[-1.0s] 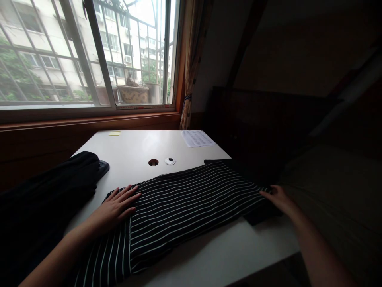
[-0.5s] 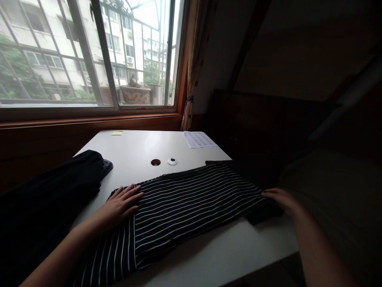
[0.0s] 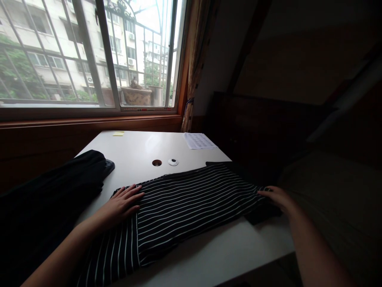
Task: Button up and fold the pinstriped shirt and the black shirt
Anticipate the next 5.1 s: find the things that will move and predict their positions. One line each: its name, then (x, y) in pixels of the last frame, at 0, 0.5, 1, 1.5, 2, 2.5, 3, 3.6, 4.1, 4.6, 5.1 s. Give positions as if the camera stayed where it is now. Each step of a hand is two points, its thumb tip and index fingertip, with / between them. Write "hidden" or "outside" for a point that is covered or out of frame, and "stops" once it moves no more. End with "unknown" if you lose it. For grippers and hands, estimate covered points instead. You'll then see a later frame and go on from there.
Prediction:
black pinstriped shirt: (178, 211) (170, 213) (157, 219) (157, 219) (169, 209) (170, 211) (170, 211) (172, 210) (168, 213) (163, 218) (164, 217)
left hand: (139, 207)/(145, 194) (138, 207)/(145, 195) (136, 208)/(142, 196) (136, 207)/(142, 195) (132, 203)/(138, 190) (140, 189)/(142, 185) (167, 175)/(164, 169) (171, 165)/(169, 161) (146, 172)/(145, 169) (138, 189)/(138, 185) (165, 174)/(164, 173)
right hand: (257, 191)/(261, 191) (200, 172)/(196, 168) (176, 203)/(174, 196) (199, 199)/(196, 188) (202, 179)/(200, 173) (192, 228)/(183, 211) (195, 236)/(188, 228) (205, 206)/(201, 202) (158, 272)/(157, 272) (191, 237)/(180, 230) (223, 202)/(218, 199)

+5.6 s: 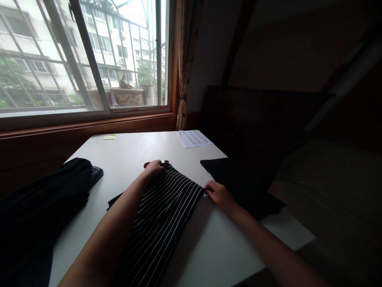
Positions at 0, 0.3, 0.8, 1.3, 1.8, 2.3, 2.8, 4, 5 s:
left hand: (165, 166)/(163, 164) (162, 169)/(160, 167) (170, 163)/(168, 164) (166, 161)/(165, 163) (168, 163)/(166, 160) (166, 160)/(166, 162) (167, 169)/(171, 164) (149, 246)/(162, 223) (127, 201)/(122, 206)
right hand: (208, 191)/(206, 193) (210, 191)/(207, 192) (205, 195)/(201, 194) (209, 195)/(206, 194) (209, 191)/(207, 193) (213, 191)/(211, 194) (210, 197)/(204, 200) (177, 201)/(171, 187) (169, 206)/(166, 190)

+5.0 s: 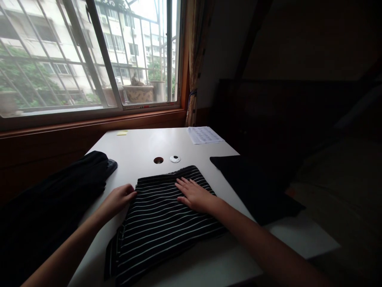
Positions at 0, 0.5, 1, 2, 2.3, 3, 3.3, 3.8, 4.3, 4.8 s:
left hand: (139, 191)/(134, 196) (149, 228)/(155, 207) (123, 247)/(147, 235) (140, 230)/(142, 207) (141, 226)/(141, 206) (178, 236)/(185, 215) (178, 240)/(185, 217) (179, 237)/(185, 215) (209, 203)/(213, 192) (202, 183)/(203, 174)
right hand: (178, 199)/(175, 184) (177, 197)/(177, 182) (181, 191)/(181, 179) (189, 217)/(188, 194) (211, 209)/(209, 192) (200, 212)/(196, 193) (211, 202)/(206, 188) (218, 199)/(213, 193) (217, 216)/(226, 222) (224, 220)/(230, 228)

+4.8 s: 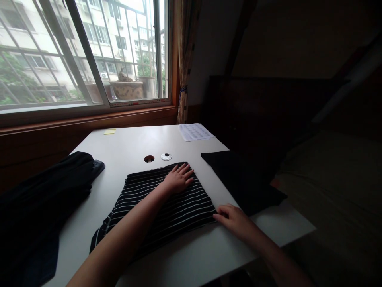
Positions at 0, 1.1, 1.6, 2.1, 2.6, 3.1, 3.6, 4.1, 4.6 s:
left hand: (193, 180)/(194, 171) (168, 175)/(169, 162) (147, 179)/(147, 168) (145, 179)/(145, 168) (144, 178)/(144, 167) (160, 202)/(159, 186) (135, 203)/(135, 187) unknown
right hand: (214, 214)/(220, 221) (214, 218)/(221, 224) (215, 219)/(221, 225) (198, 187)/(194, 182) (167, 210)/(165, 189) (169, 202)/(169, 186) (197, 193)/(194, 180) (174, 192)/(174, 176) (192, 182)/(192, 172)

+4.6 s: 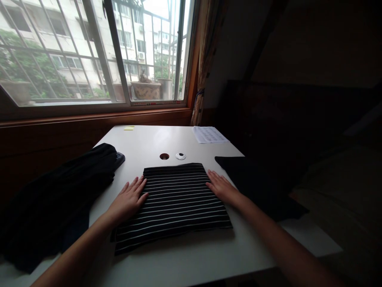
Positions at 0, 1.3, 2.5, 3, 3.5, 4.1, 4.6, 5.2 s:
black pinstriped shirt: (174, 205) (175, 191) (175, 190) (175, 190) (171, 187) (165, 192) (163, 199) (165, 199)
left hand: (147, 194)/(147, 180) (136, 183)/(135, 176) (149, 171)/(147, 165) (150, 169)/(148, 164) (146, 156)/(145, 151) (137, 166)/(138, 159) (149, 169)/(154, 163) (189, 166)/(190, 160)
right hand: (206, 183)/(206, 173) (191, 225)/(179, 205) (165, 235)/(162, 234) (166, 233)/(164, 232) (162, 227)/(158, 222) (150, 242)/(147, 237) (170, 217)/(166, 214) (213, 181)/(213, 180)

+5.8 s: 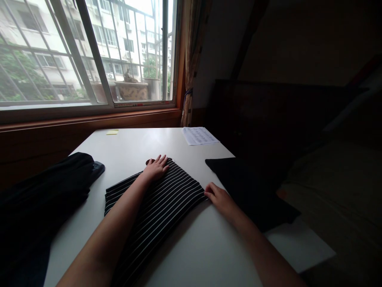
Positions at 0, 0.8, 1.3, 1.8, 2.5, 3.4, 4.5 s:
black pinstriped shirt: (150, 212) (149, 214) (148, 213) (148, 213) (150, 212) (183, 216) (199, 227)
left hand: (169, 166)/(169, 158) (182, 179)/(184, 170) (175, 172)/(175, 163) (157, 177)/(158, 166) (148, 205)/(157, 192) (155, 226)/(164, 222) (165, 217)/(153, 195)
right hand: (206, 192)/(207, 194) (196, 194)/(190, 183) (196, 202)/(191, 189) (198, 206)/(193, 189) (167, 233)/(159, 230) (214, 193)/(210, 187) (228, 213)/(219, 189)

